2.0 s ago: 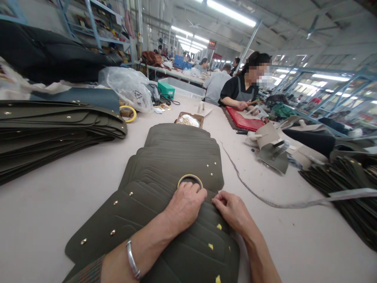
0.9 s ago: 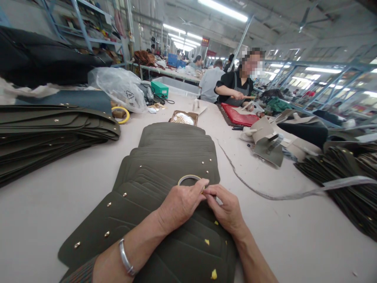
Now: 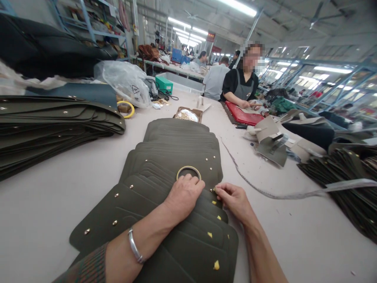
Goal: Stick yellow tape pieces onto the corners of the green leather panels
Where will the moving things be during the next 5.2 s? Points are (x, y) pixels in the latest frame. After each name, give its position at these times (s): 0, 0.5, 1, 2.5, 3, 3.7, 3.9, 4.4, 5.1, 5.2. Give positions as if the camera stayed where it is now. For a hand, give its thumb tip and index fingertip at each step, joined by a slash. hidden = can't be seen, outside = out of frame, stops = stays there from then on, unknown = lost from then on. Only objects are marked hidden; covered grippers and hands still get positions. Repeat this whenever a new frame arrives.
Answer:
left hand: (200, 188)/(200, 191) (199, 188)/(200, 191) (199, 188)/(200, 191) (206, 190)/(211, 177) (206, 188)/(203, 190) (202, 191)/(202, 193) stops
right hand: (216, 188)/(215, 192) (212, 190)/(210, 189) (214, 191)/(210, 194) (211, 189)/(206, 188) (212, 190)/(209, 191) (213, 180)/(213, 183) (212, 180)/(211, 182) (214, 181)/(213, 184) (215, 176)/(214, 180) (215, 179)/(214, 182)

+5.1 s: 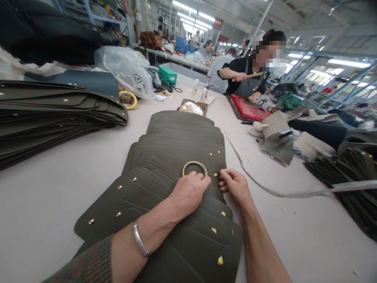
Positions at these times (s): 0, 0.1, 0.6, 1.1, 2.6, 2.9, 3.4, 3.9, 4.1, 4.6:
yellow tape roll: (194, 171) (194, 170) (195, 171) (193, 169) (186, 166) (186, 167) (186, 167) (186, 166) (186, 166) (192, 167)
left hand: (205, 185)/(205, 187) (204, 185)/(205, 187) (206, 184)/(206, 187) (206, 179)/(213, 167) (196, 176)/(198, 178) (196, 177)/(198, 179) (196, 177)/(198, 178) (197, 176)/(199, 178) (198, 176)/(200, 178) (203, 175)/(208, 169)
right hand: (219, 171)/(218, 175) (219, 174)/(218, 177) (216, 176)/(213, 179) (216, 178)/(212, 173) (211, 179)/(209, 182) (209, 179)/(207, 177) (210, 180)/(208, 183) (207, 177)/(205, 179) (208, 180)/(208, 185) (209, 176)/(211, 179)

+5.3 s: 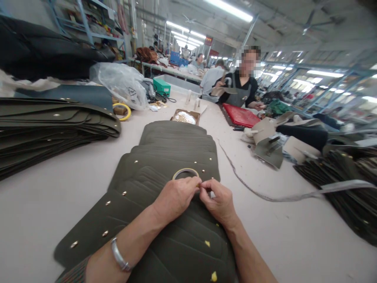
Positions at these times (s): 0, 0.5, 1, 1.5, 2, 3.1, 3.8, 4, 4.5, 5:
yellow tape roll: (186, 178) (181, 175) (175, 174) (175, 174) (175, 175) (171, 169) (177, 171) (178, 173) (180, 172) (181, 174)
left hand: (191, 188)/(196, 185) (194, 186)/(194, 191) (185, 186)/(187, 188) (184, 186)/(187, 188) (185, 186)/(187, 189) (180, 179)/(184, 180) (187, 180)/(193, 175) (189, 183)/(196, 167) (189, 184)/(193, 179) (192, 184)/(191, 188)
right hand: (200, 187)/(195, 190) (201, 179)/(202, 181) (199, 171)/(199, 173) (199, 171)/(202, 170) (198, 171)/(197, 173) (199, 179)/(201, 183) (205, 174)/(203, 172) (198, 182)/(193, 177) (198, 184)/(194, 187) (201, 178)/(203, 181)

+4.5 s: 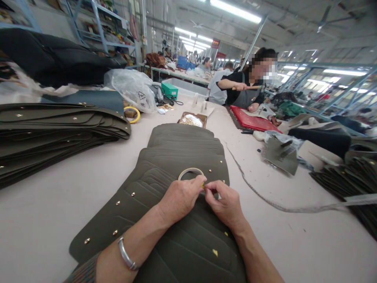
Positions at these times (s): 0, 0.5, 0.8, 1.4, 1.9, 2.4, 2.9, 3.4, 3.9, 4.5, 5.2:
left hand: (201, 189)/(205, 184) (204, 190)/(203, 194) (197, 189)/(199, 192) (197, 190)/(199, 192) (197, 190)/(199, 193) (200, 190)/(202, 193) (203, 189)/(209, 174) (202, 189)/(203, 191) (205, 186)/(203, 192) (199, 190)/(200, 194) (198, 190)/(200, 192)
right hand: (210, 190)/(206, 193) (214, 184)/(215, 187) (212, 193)/(213, 197) (212, 192)/(213, 189) (212, 193)/(210, 197) (209, 193)/(217, 207) (211, 188)/(205, 184) (211, 190)/(207, 193) (209, 181)/(210, 184) (211, 180)/(211, 183) (213, 181)/(211, 183)

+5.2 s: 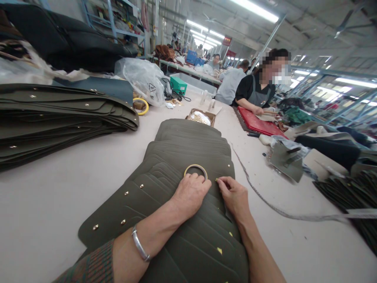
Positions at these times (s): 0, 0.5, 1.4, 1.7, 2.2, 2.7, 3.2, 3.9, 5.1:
yellow tape roll: (196, 175) (198, 171) (198, 175) (202, 176) (195, 171) (197, 172) (197, 172) (197, 173) (203, 178)
small yellow tape piece: hidden hidden hidden (233, 180) (230, 188) (231, 188) hidden hidden hidden
left hand: (204, 187)/(205, 190) (207, 184)/(208, 186) (210, 185)/(208, 188) (213, 187)/(211, 190) (202, 184)/(205, 186) (207, 185)/(208, 186) (209, 187)/(209, 188) (205, 187)/(207, 190) (213, 190)/(223, 176)
right hand: (219, 180)/(217, 182) (215, 188)/(215, 197) (216, 187)/(213, 189) (230, 180)/(230, 182) (230, 187)/(229, 191) (232, 188)/(233, 192) (230, 184)/(228, 185) (229, 185)/(225, 186) (223, 189)/(218, 183)

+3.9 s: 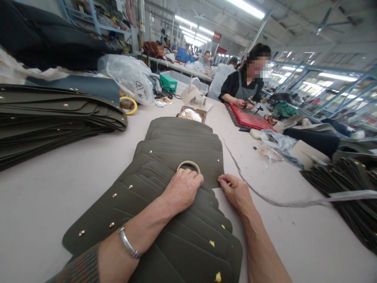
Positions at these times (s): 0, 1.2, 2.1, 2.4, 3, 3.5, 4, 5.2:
yellow tape roll: (188, 171) (194, 175) (196, 174) (187, 169) (187, 170) (188, 170) (194, 171) (194, 176)
left hand: (197, 184)/(199, 186) (205, 186)/(214, 171) (207, 183)/(205, 188) (196, 181)/(197, 184) (197, 182)/(198, 185) (197, 182)/(199, 185) (201, 183)/(205, 184) (204, 186)/(210, 172)
right hand: (221, 180)/(218, 181) (214, 184)/(209, 178) (218, 176)/(217, 179) (220, 176)/(220, 179) (219, 175)/(221, 173) (216, 173)/(214, 175) (215, 184)/(215, 187) (214, 186)/(209, 181)

